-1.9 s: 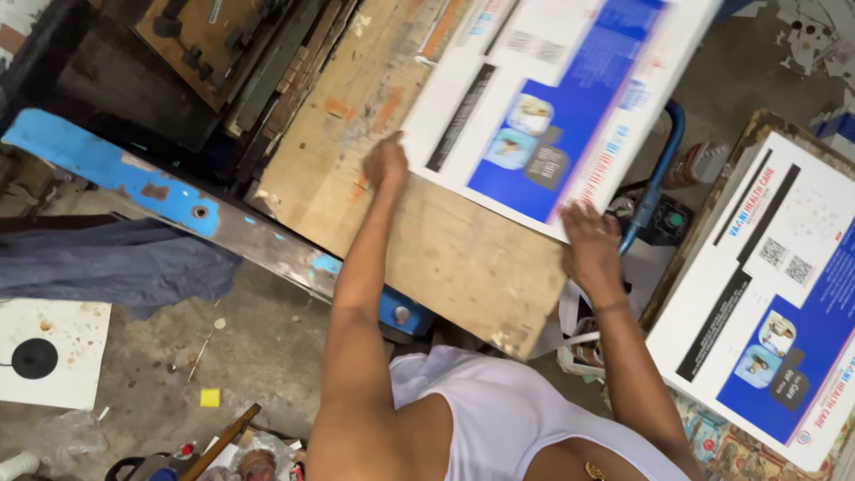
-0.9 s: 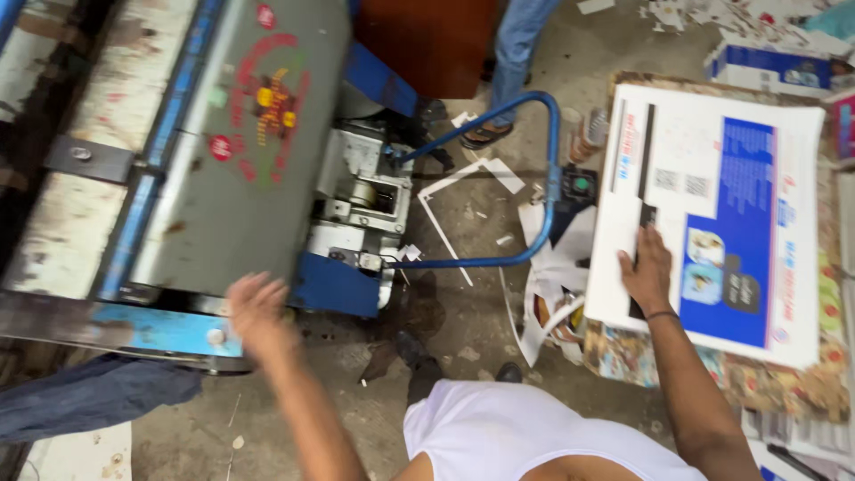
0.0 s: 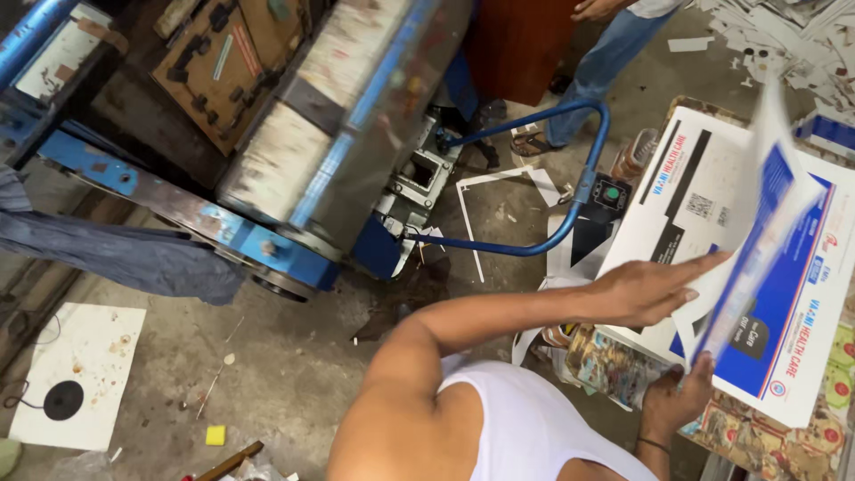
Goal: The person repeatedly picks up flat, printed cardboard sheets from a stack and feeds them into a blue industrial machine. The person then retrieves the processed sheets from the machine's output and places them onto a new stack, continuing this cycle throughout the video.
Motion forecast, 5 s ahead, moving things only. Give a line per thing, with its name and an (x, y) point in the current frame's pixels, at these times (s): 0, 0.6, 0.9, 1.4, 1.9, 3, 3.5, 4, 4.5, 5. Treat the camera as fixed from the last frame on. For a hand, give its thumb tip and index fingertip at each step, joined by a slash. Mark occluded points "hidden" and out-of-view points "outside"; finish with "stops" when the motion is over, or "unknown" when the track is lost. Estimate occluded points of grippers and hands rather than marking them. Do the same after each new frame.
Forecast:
printed cardboard sheet: (748, 227) (417, 27) (412, 40) hidden hidden hidden hidden hidden hidden hidden
printed cardboard sheet: (708, 240) (708, 240) (708, 240) (753, 257) (757, 285) (482, 65) (379, 31) stops
printed cardboard sheet: hidden hidden hidden hidden hidden (727, 271) (727, 271) (727, 271) (752, 279) (755, 242)
left hand: (675, 294)/(708, 249) (332, 122)/(337, 118) (296, 107)/(292, 109) (186, 180)/(178, 169) (589, 301)/(597, 278) (351, 120)/(356, 109) (258, 93)/(259, 88) (321, 185)/(324, 173) (632, 328)/(626, 291) (631, 263)/(666, 227)
right hand: (677, 365)/(704, 349) (473, 169)/(460, 145) (479, 168)/(478, 157) (696, 278)/(734, 277) (765, 379)/(817, 383) (498, 184)/(486, 151) (510, 185)/(512, 182) (555, 329)/(550, 318) (662, 368)/(711, 352) (677, 336)/(717, 326)

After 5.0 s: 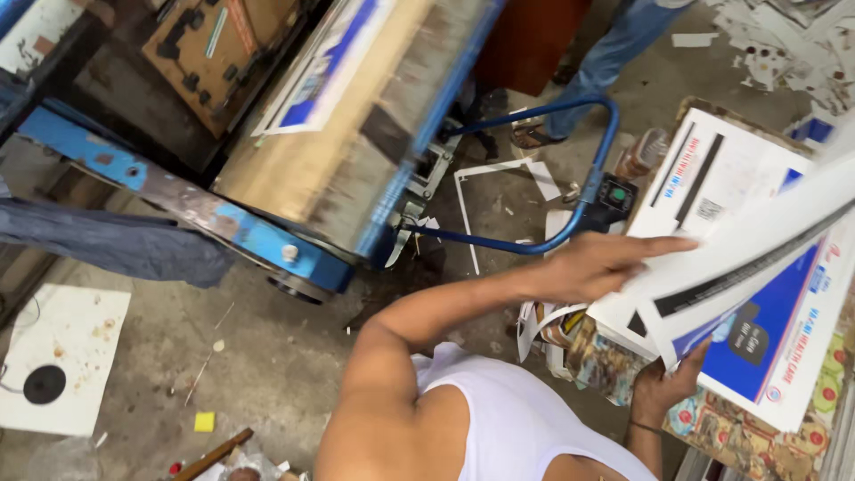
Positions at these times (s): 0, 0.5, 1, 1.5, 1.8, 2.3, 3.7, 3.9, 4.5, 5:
printed cardboard sheet: (755, 247) (513, 54) (438, 25) (738, 186) (724, 273) (743, 251) hidden hidden hidden (396, 22)
printed cardboard sheet: (755, 314) (755, 314) (755, 314) (755, 314) (755, 314) (755, 314) (735, 243) (727, 260) (733, 264) (761, 209)
left hand: (630, 269)/(671, 234) (357, 99)/(361, 90) (266, 129)/(262, 105) (530, 218)/(540, 210) (574, 271)/(581, 268) (653, 258)/(683, 248) (214, 95)/(212, 78) unknown
right hand: (670, 344)/(712, 336) (520, 175)/(508, 141) (524, 49)/(517, 30) (792, 343)/(795, 334) (724, 421)/(729, 396) (633, 353)/(669, 336) (687, 211)/(728, 205) (669, 243)/(696, 229) (646, 344)/(691, 328) (690, 315)/(732, 312)

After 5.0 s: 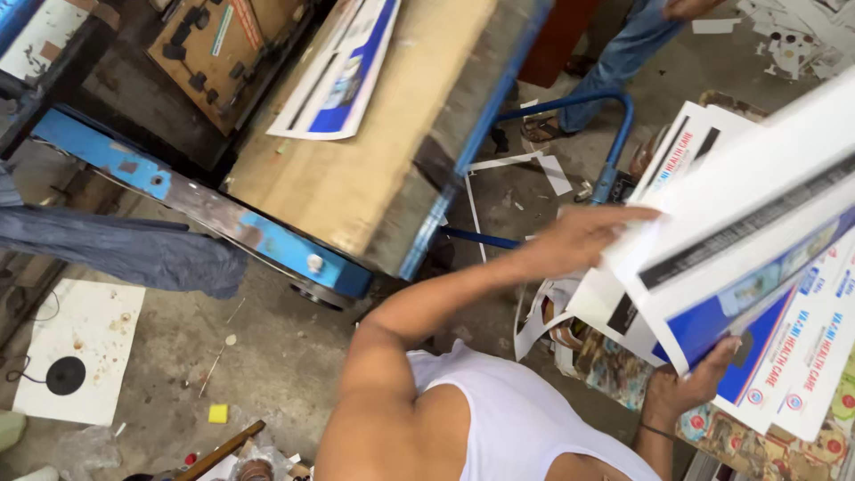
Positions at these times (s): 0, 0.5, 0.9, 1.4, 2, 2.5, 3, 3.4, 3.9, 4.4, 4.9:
printed cardboard sheet: (755, 220) (444, 61) (353, 46) (353, 46) (353, 46) (353, 46) hidden hidden hidden hidden hidden
printed cardboard sheet: (748, 347) (748, 347) (685, 215) (724, 258) (745, 257) (697, 170) (441, 78) (344, 60) stops
printed cardboard sheet: hidden hidden hidden hidden hidden (701, 228) (701, 228) (701, 228) (748, 252) (776, 275) (742, 201)
left hand: (618, 227)/(643, 199) (314, 107)/(315, 97) (221, 98)/(220, 90) (304, 179)/(306, 163) (630, 292)/(623, 260) (530, 190)/(547, 168) (303, 103)/(300, 93) (212, 99)/(212, 95) (380, 185)/(387, 176) (640, 318)/(627, 280) (607, 235)/(631, 206)
right hand: (683, 341)/(727, 337) (464, 149)/(449, 123) (587, 210)/(590, 202) (625, 339)/(652, 315) (634, 352)/(668, 325) (630, 299)/(668, 285) (442, 155)/(431, 127) (619, 188)/(624, 186) (672, 275)/(684, 254) (667, 350)/(710, 330) (671, 330)/(703, 320)

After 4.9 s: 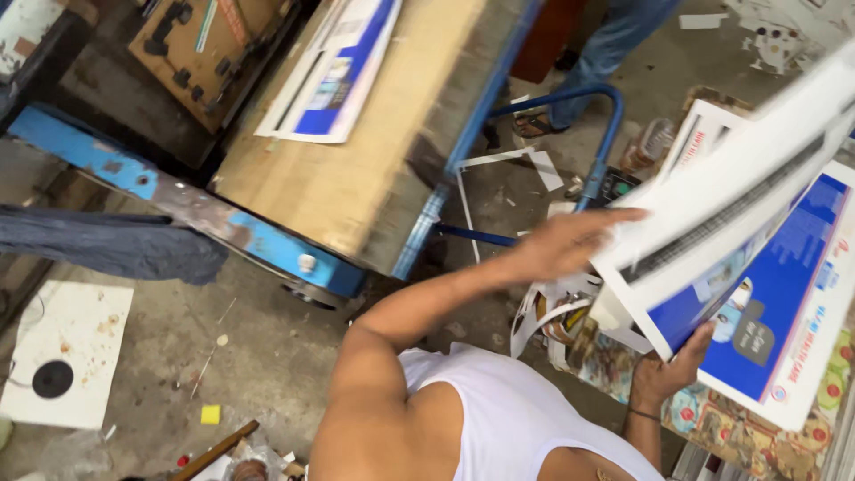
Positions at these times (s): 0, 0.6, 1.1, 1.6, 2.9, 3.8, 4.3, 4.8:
printed cardboard sheet: (741, 200) (408, 36) hidden hidden hidden hidden hidden hidden
printed cardboard sheet: (782, 301) (782, 301) (782, 301) (758, 251) (404, 10) hidden hidden (359, 56)
printed cardboard sheet: hidden hidden hidden hidden (733, 261) (733, 261) (731, 262) (750, 218)
left hand: (603, 236)/(628, 207) (291, 99)/(291, 92) (155, 132)/(144, 119) (504, 238)/(515, 225) (321, 109)/(323, 110) (252, 162)/(247, 145) (608, 304)/(601, 271) (662, 265)/(692, 221)
right hand: (668, 333)/(700, 322) (449, 145)/(440, 125) (530, 249)/(528, 244) (720, 304)/(748, 293) (471, 158)/(456, 127) (503, 317)/(496, 302) (716, 356)/(767, 355) (667, 346)/(702, 330)

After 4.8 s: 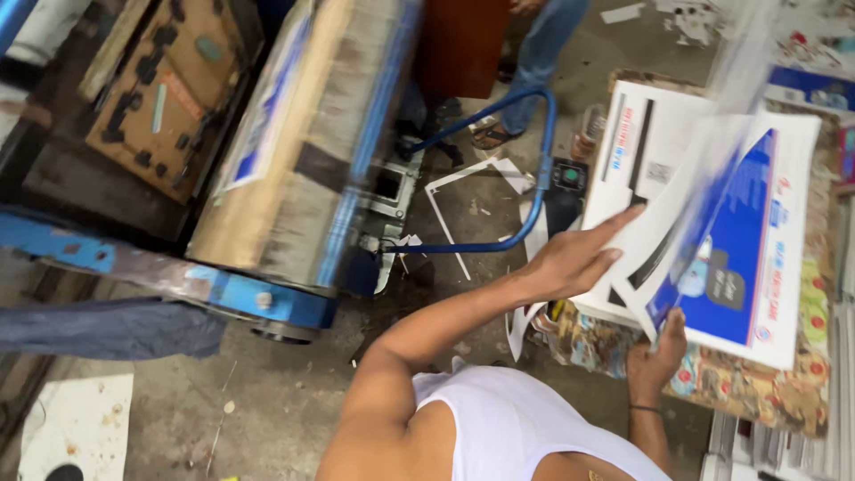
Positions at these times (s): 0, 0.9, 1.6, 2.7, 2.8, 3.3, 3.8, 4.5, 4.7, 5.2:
printed cardboard sheet: (701, 187) (332, 87) hidden (293, 56) hidden hidden hidden hidden hidden hidden
printed cardboard sheet: (735, 240) (735, 240) (735, 240) (623, 114) (555, 96) (358, 100) hidden hidden hidden hidden
printed cardboard sheet: hidden hidden hidden (707, 226) (707, 226) (707, 226) (711, 223) (712, 236) (666, 190) (574, 86)
left hand: (606, 252)/(622, 205) (218, 154)/(211, 155) (337, 247)/(342, 236) (415, 163)/(423, 144) (364, 150)/(363, 132) (228, 148)/(224, 147) (91, 229)/(90, 218) (611, 297)/(583, 263) (642, 284)/(641, 242) (385, 149)/(386, 131)
right hand: (643, 329)/(672, 307) (417, 164)/(414, 155) (556, 317)/(551, 312) (572, 253)/(586, 225) (531, 225)/(526, 190) (444, 154)/(446, 150) (644, 190)/(684, 176) (658, 328)/(697, 303) (635, 334)/(663, 306) (546, 226)/(544, 195)

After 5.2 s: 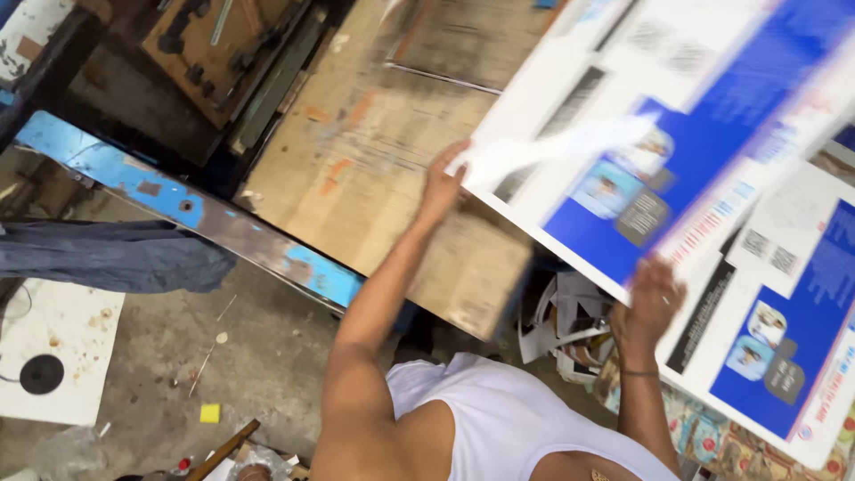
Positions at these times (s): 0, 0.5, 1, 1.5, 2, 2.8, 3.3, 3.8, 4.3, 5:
printed cardboard sheet: (675, 127) (429, 82) hidden hidden hidden hidden hidden hidden hidden hidden
printed cardboard sheet: (775, 307) (775, 307) (775, 307) (771, 291) (777, 294) (467, 86) hidden hidden hidden hidden
printed cardboard sheet: hidden hidden hidden hidden (782, 304) (782, 304) (782, 304) (797, 328) (838, 329) (552, 96)
left hand: (465, 166)/(470, 146) (288, 126)/(282, 120) (141, 236)/(131, 222) (620, 333)/(630, 310) (758, 381)/(784, 340) (322, 131)/(320, 123) (157, 172)/(155, 165) (494, 282)/(505, 271) (703, 357)/(702, 314) (400, 150)/(402, 137)
right hand: (628, 290)/(636, 258) (490, 204)/(489, 190) (533, 337)/(521, 321) (802, 399)/(846, 402) (714, 420)/(754, 406) (490, 196)/(481, 171) (542, 283)/(545, 280) (699, 384)/(695, 366) (678, 398)/(712, 376) (572, 245)/(563, 211)

